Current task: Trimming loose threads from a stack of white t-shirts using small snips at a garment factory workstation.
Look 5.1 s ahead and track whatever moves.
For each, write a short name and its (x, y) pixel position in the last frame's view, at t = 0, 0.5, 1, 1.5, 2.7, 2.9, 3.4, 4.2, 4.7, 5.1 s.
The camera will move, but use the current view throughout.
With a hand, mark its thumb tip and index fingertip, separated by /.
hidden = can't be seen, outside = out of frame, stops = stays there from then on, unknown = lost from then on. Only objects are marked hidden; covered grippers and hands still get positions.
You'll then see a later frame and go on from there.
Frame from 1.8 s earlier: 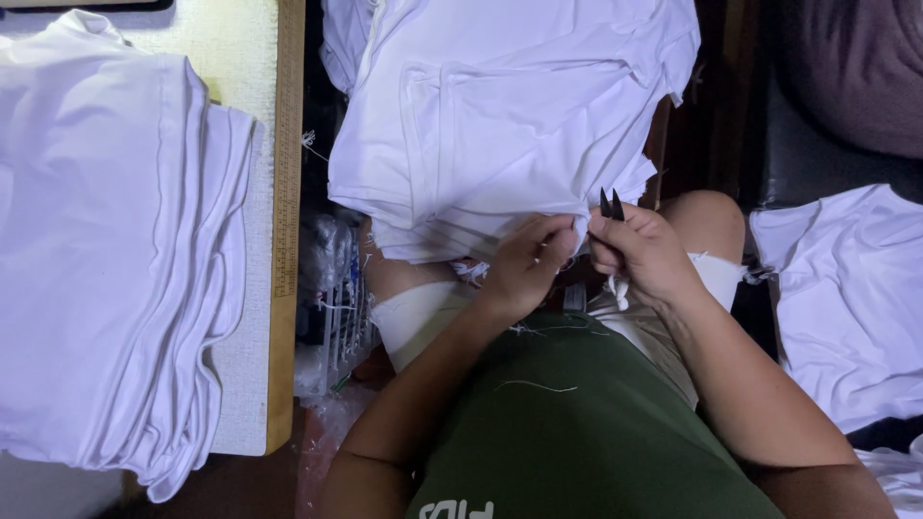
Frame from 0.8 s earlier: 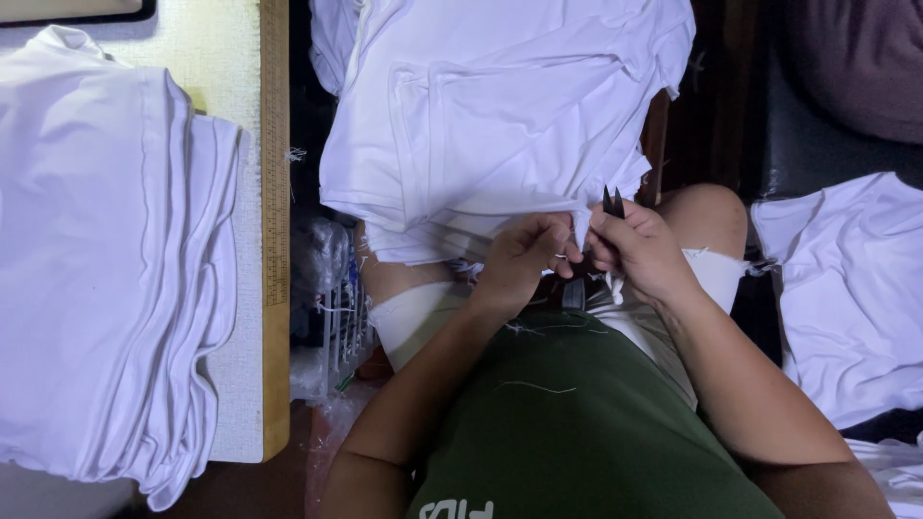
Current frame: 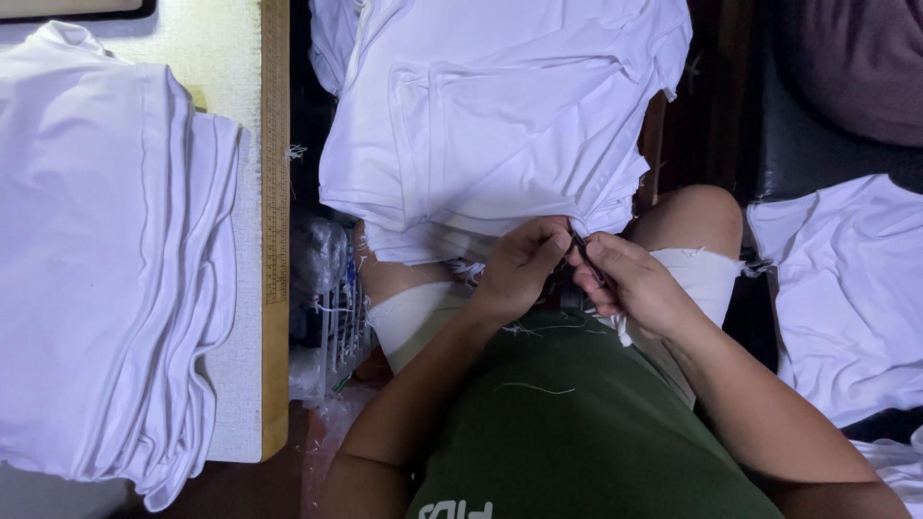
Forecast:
small black thread snips: (587, 257) (614, 232) (619, 220) (620, 218) (575, 244) (621, 224) (619, 247) (598, 209) (600, 231) (574, 238)
white t-shirt: (534, 148) (534, 151) (530, 152) (533, 151) (531, 153) (530, 151) (533, 104) (518, 84) stops
white t-shirt: hidden hidden hidden hidden hidden hidden (572, 195) (551, 171) (566, 159) (566, 161)
left hand: (565, 230)/(574, 244) (571, 242)/(576, 252) (582, 263)/(558, 235) (577, 316)/(534, 335) (566, 246)/(564, 256) (560, 248)/(551, 258) (469, 97)/(463, 85) (560, 231)/(560, 247) (530, 211)/(537, 222) (542, 218)/(543, 232)
right hand: (588, 240)/(581, 263) (582, 230)/(587, 222) (592, 222)/(587, 223) (592, 217)/(592, 222) (568, 239)/(559, 226) (584, 226)/(580, 225) (591, 245)/(586, 244) (558, 204)/(558, 204) (564, 230)/(570, 215) (559, 242)/(553, 232)

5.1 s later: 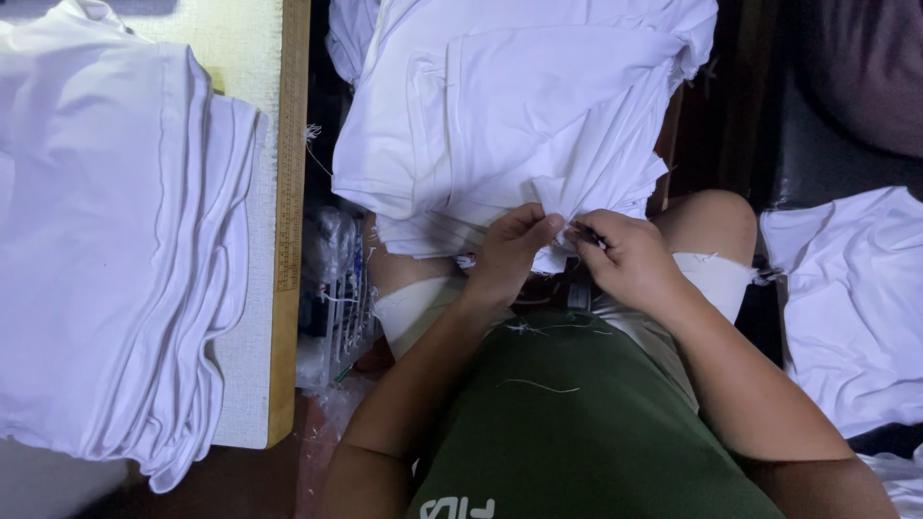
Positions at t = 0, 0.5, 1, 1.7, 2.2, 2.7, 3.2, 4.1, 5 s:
small black thread snips: (591, 236) (610, 225) (590, 228) (597, 258) (592, 273) (594, 233) (576, 242) (585, 229) (592, 218)
left hand: (561, 215)/(560, 229) (539, 200)/(542, 220) (548, 206)/(554, 224) (539, 198)/(544, 217) (532, 198)/(534, 216) (535, 197)/(534, 218) (535, 200)/(537, 217) (537, 199)/(538, 217) (556, 233)/(552, 192)
right hand: (577, 240)/(571, 229) (600, 240)/(607, 208) (578, 242)/(584, 213) (570, 270)/(585, 232) (576, 292)/(578, 242) (578, 244)/(585, 208) (572, 252)/(571, 230) (577, 239)/(578, 215) (571, 221)/(574, 201)

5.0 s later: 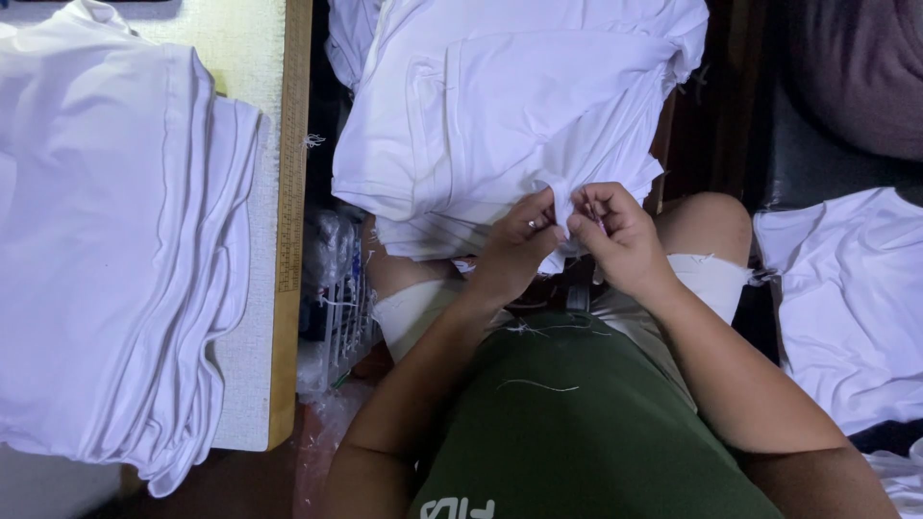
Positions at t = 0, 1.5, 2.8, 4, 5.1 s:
small black thread snips: (594, 216) (603, 257) (575, 227) (599, 231) (581, 223)
white t-shirt: (581, 156) (593, 157) (535, 95) (554, 91) (554, 91)
left hand: (558, 231)/(553, 191) (578, 224)/(581, 227) (454, 55)/(430, 17) (566, 222)/(551, 249) (543, 212)/(541, 239)
right hand: (573, 219)/(576, 199) (604, 248)/(587, 259) (560, 241)/(572, 216) (583, 232)/(579, 221) (573, 235)/(577, 214)

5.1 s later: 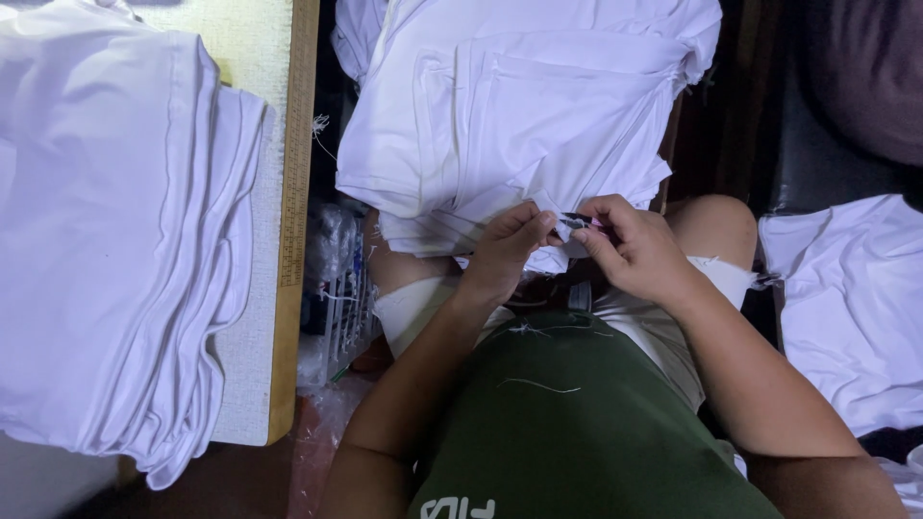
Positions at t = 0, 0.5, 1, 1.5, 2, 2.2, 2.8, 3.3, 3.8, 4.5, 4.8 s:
small black thread snips: (588, 223) (581, 241) (601, 259) (597, 227) (580, 251) (598, 230) (590, 279) (575, 292) (591, 222) (593, 222) (601, 222)
left hand: (550, 211)/(548, 239) (551, 217)/(546, 241) (536, 200)/(527, 226) (536, 196)/(532, 218) (541, 199)/(538, 218) (544, 196)/(543, 219) (544, 199)/(540, 220) (528, 187)/(530, 201) (531, 195)/(531, 211) (536, 194)/(540, 210) (535, 191)/(539, 210)
right hand: (580, 235)/(585, 214) (584, 250)/(569, 217) (578, 279)/(579, 229) (585, 239)/(588, 210) (581, 260)/(574, 240) (592, 245)/(595, 213) (579, 294)/(580, 265) (576, 309)/(574, 291) (577, 235)/(587, 203) (582, 230)/(589, 207) (587, 233)/(597, 204)

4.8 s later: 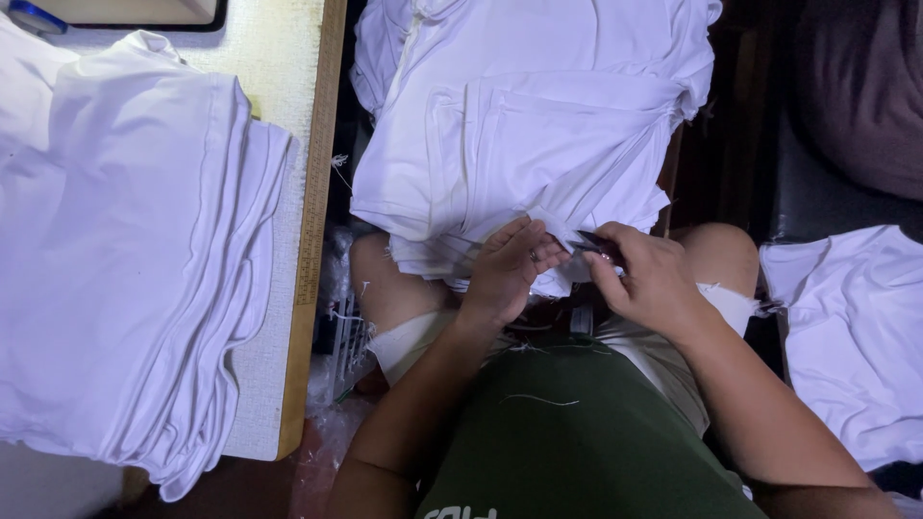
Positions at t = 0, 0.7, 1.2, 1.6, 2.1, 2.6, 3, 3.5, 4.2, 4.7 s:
small black thread snips: (601, 247) (593, 296) (582, 233) (614, 221) (613, 224) (610, 219) (617, 221) (593, 265) (610, 229) (633, 233)
white t-shirt: (583, 187) (582, 188) (580, 186) (577, 186) (579, 186) (574, 189) (583, 191) (586, 196) (563, 200) (554, 108)
left hand: (539, 217)/(543, 235) (540, 210)/(535, 233) (544, 228)/(554, 239) (551, 235)/(556, 218) (577, 238)/(567, 224) (553, 227)/(557, 252) (560, 228)/(567, 242) (561, 235)/(572, 256) (594, 279)/(582, 249) (482, 80)/(473, 73)
right hand: (588, 257)/(598, 230) (583, 312)/(578, 283) (560, 242)/(570, 220) (588, 217)/(586, 222) (586, 221)/(587, 228) (585, 221)/(580, 224) (593, 222)/(590, 225) (588, 251)/(583, 270) (584, 231)/(589, 247) (612, 229)/(608, 220)

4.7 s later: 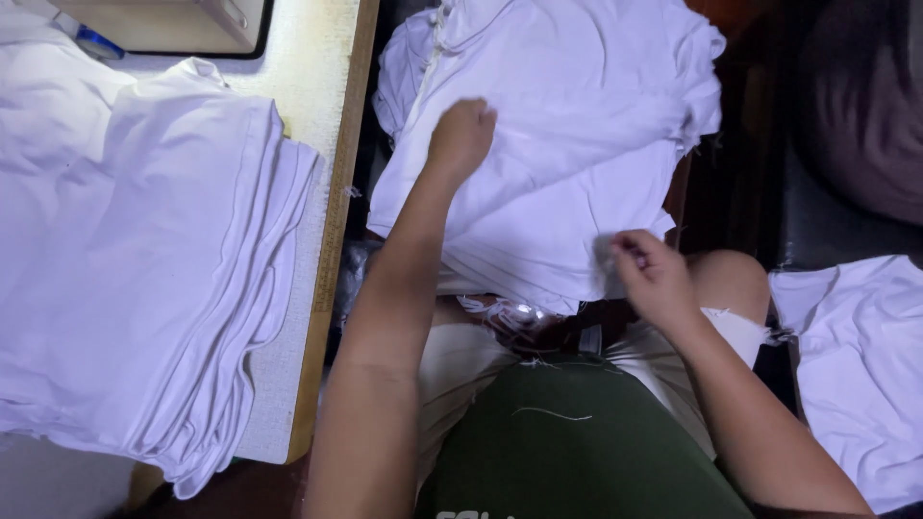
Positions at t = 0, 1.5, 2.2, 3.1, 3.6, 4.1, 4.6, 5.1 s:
small black thread snips: (635, 255) (609, 254) (599, 271) (601, 297) (603, 285) (647, 284) (595, 277) (624, 314)
white t-shirt: (570, 223) (583, 214) stops
left hand: (495, 110)/(486, 103) (561, 255)/(564, 278) (566, 259)/(562, 291) (554, 249)/(557, 265) (554, 249)/(555, 271) (554, 235)/(563, 253) (564, 244)/(568, 258) (558, 259)/(572, 276)
right hand: (614, 251)/(611, 241) (601, 257)/(597, 244) (589, 281)/(591, 262) (581, 315)/(590, 273) (593, 295)/(602, 269) (628, 290)/(628, 271) (584, 285)/(587, 266) (607, 318)/(605, 315)

